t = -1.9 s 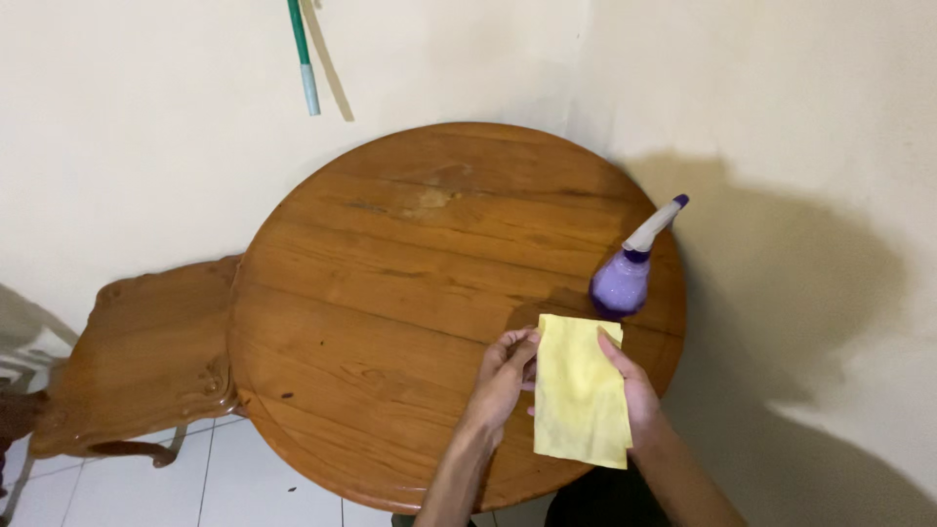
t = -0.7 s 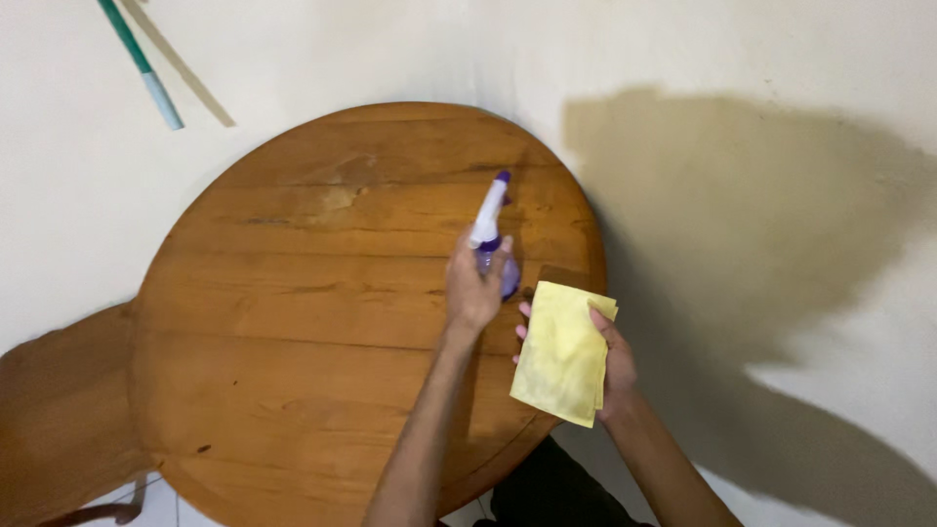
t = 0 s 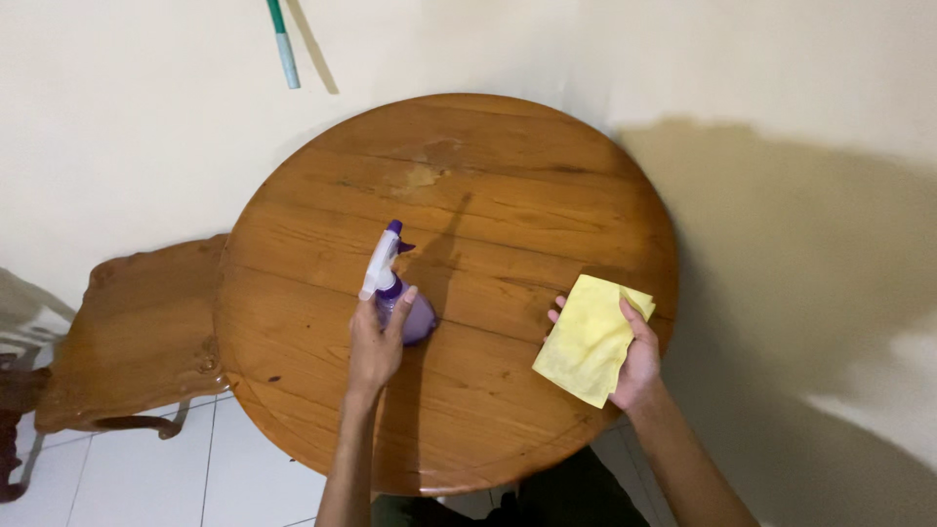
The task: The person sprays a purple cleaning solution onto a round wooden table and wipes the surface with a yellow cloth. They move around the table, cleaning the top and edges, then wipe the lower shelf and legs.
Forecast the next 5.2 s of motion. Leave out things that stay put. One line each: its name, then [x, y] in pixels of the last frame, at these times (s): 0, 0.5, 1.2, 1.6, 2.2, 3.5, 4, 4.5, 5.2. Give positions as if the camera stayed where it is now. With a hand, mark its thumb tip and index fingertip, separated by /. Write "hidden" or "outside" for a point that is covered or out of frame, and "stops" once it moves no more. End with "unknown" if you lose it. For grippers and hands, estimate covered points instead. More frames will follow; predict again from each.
purple spray bottle: [398, 300] [380, 258] [400, 230] [412, 232] [411, 259] [475, 323] [557, 281] stops
yellow cloth: [591, 340] [581, 320] [586, 328] [602, 319] [622, 389] outside [753, 463] [769, 307] [727, 312]
left hand: [409, 293]/[391, 271] [391, 258]/[379, 239] [422, 239]/[408, 219] [445, 251]/[419, 230] [448, 287]/[425, 253] [489, 356]/[478, 323] [566, 319]/[525, 286] [630, 377]/[618, 342] [634, 393]/[619, 343]
right hand: [624, 297]/[577, 287] [594, 279]/[566, 278] [602, 291]/[579, 289] [622, 276]/[588, 279] [655, 358]/[633, 345] outside [772, 443]/[744, 440] [755, 299]/[760, 297] [720, 322]/[733, 315]

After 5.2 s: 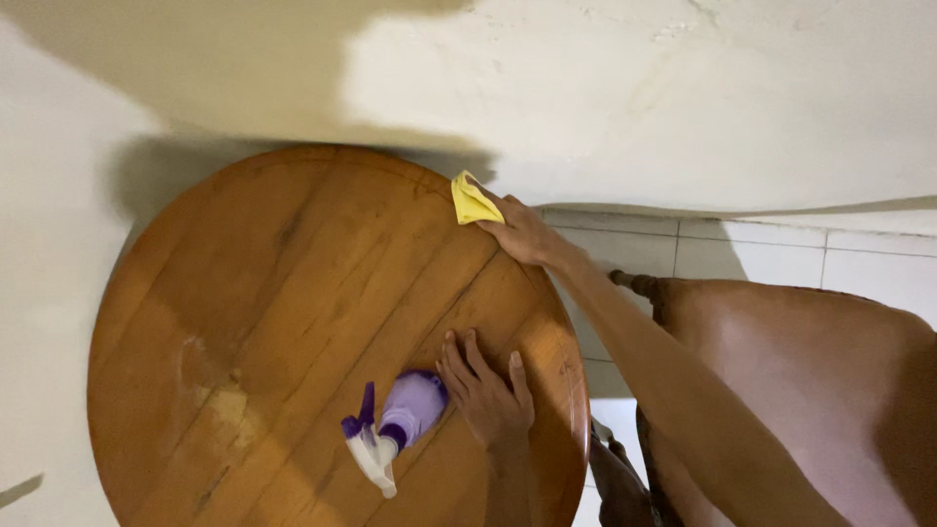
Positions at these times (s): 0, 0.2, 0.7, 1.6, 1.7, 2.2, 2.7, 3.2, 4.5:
yellow cloth: [473, 202] [480, 206] [566, 293] [522, 236] [536, 255] [577, 340] [525, 248] [514, 225] [546, 271]
right hand: [479, 219]/[477, 195] [488, 224]/[484, 192] [571, 309]/[564, 300] [528, 255]/[519, 246] [540, 272]/[533, 258] [582, 364]/[568, 357] [529, 262]/[528, 246] [518, 236]/[518, 239] [549, 287]/[540, 293]

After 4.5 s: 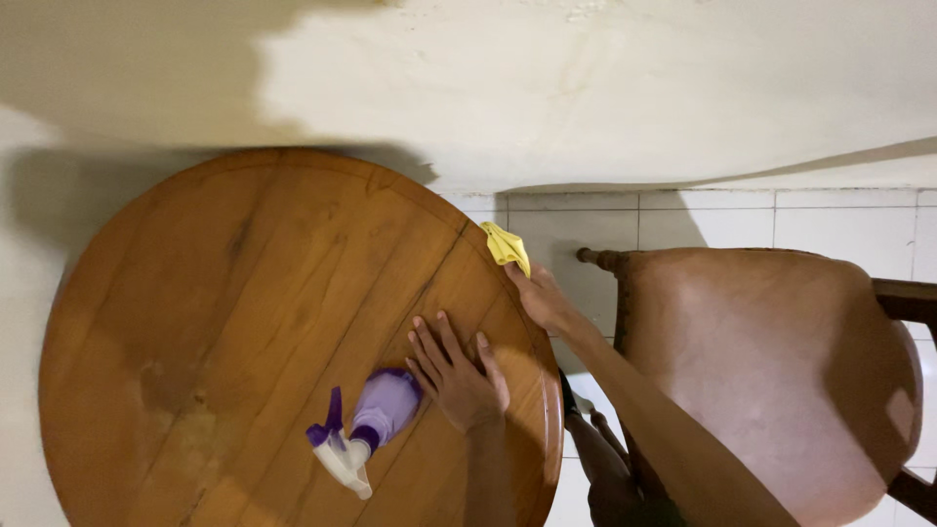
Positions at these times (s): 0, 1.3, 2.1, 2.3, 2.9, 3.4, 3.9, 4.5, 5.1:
yellow cloth: [507, 249] [515, 282] [558, 383] [559, 387] [544, 346] [556, 380] [552, 355] [552, 433] [560, 369]
left hand: [479, 334]/[437, 312] [474, 335]/[433, 311] [470, 330]/[430, 309] [469, 328]/[427, 307] [467, 340]/[449, 321] [489, 486]/[459, 460] [489, 490]/[455, 459] [487, 487]/[453, 453] [493, 476]/[458, 445]
right hand: [511, 263]/[505, 271] [512, 297]/[518, 245] [556, 405]/[558, 357] [559, 408]/[560, 367] [542, 366]/[548, 319] [556, 401]/[553, 387] [549, 375]/[547, 340] [550, 452]/[546, 417] [557, 393]/[559, 365]

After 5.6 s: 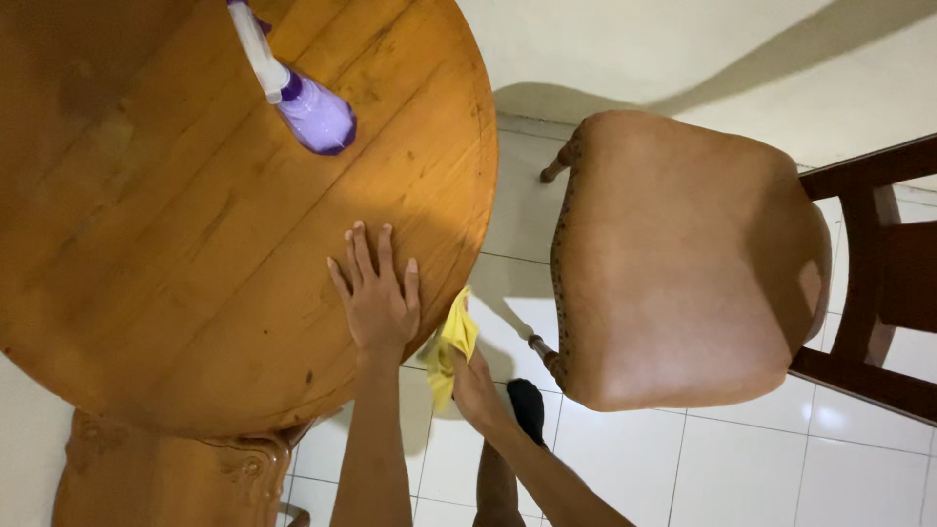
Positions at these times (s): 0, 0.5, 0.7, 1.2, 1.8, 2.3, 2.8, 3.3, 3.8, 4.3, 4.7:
yellow cloth: [452, 343] [504, 257] [490, 253] [458, 343] [466, 296] [433, 372] [489, 270] [431, 330] [422, 354] [466, 323] [388, 412]
left hand: [411, 263]/[383, 226] [384, 310]/[353, 284] [372, 346]/[329, 322] [380, 349]/[341, 323] [376, 344]/[338, 318] [371, 350]/[332, 320] [359, 349]/[334, 325] [368, 364]/[362, 351] [411, 435]/[375, 378] [371, 462]/[320, 433] [359, 470]/[300, 450]
right hand: [455, 347]/[451, 331] [505, 253]/[490, 258] [482, 254]/[485, 234] [465, 339]/[459, 326] [458, 301]/[458, 278] [438, 370]/[437, 350] [475, 285]/[503, 245] [426, 349]/[439, 315] [412, 361]/[412, 354] [463, 328]/[468, 323] [392, 407]/[369, 433]

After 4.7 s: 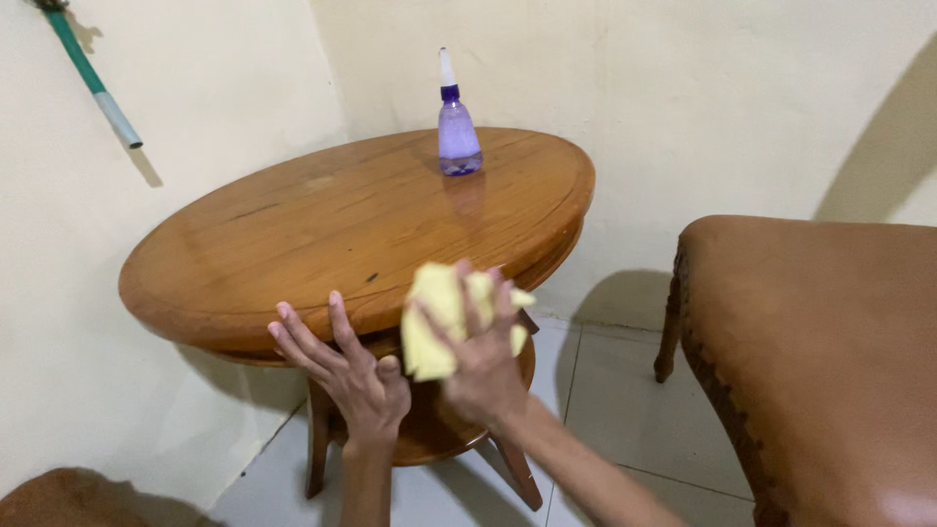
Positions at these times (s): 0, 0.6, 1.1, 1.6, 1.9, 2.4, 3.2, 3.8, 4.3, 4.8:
yellow cloth: [447, 318] [413, 339] [488, 278] [399, 346] [403, 392] [380, 412] [143, 395] [207, 325] [342, 322] [417, 304]
left hand: [385, 365]/[335, 301] [339, 366]/[314, 301] [330, 368]/[307, 301] [269, 393]/[293, 310] [258, 415]/[284, 336] [331, 373]/[372, 369] [169, 380]/[131, 378] [233, 314]/[210, 280] [387, 315]/[367, 281] [463, 311]/[452, 275]
right hand: [450, 351]/[419, 304] [412, 351]/[400, 318] [495, 312]/[475, 252] [410, 377]/[345, 340] [434, 413]/[379, 381] [396, 357]/[371, 369] [337, 390]/[337, 378] [453, 285]/[447, 279] [457, 285]/[456, 261] [476, 291]/[456, 262]

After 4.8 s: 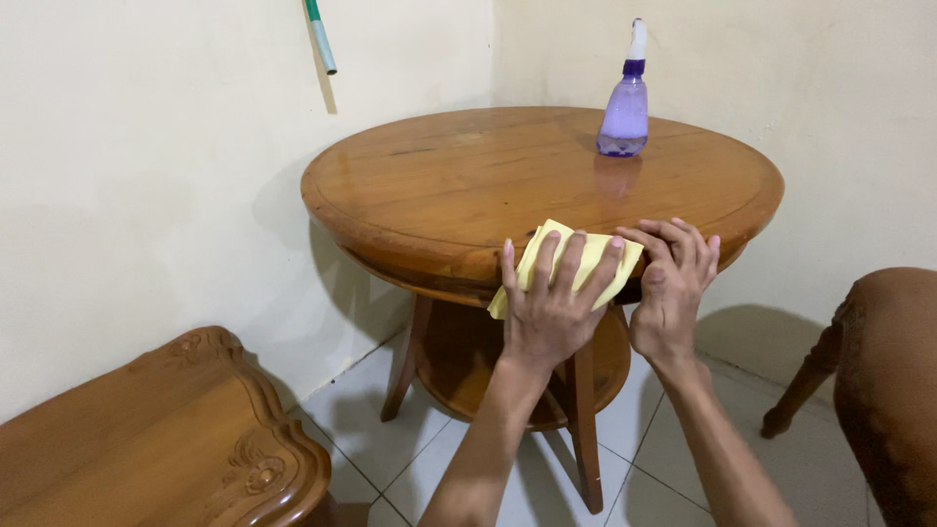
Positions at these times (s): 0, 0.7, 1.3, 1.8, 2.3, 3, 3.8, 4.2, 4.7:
yellow cloth: [567, 268] [376, 256] [555, 276] [590, 273] [496, 286] [306, 273] [358, 246] [426, 278] [441, 278]
left hand: [610, 286]/[618, 245] [406, 271]/[398, 233] [603, 293]/[604, 245] [607, 289]/[667, 261] [505, 301]/[554, 276] [299, 255]/[266, 232] [375, 239]/[355, 208] [488, 298]/[441, 253] [470, 281]/[440, 247]
right hand: [656, 264]/[623, 233] [653, 269]/[623, 228] [669, 269]/[631, 226] [728, 271]/[722, 200] [680, 287]/[677, 212] [446, 302]/[457, 245] [432, 322]/[483, 222] [446, 333]/[492, 222] [466, 322]/[495, 223]

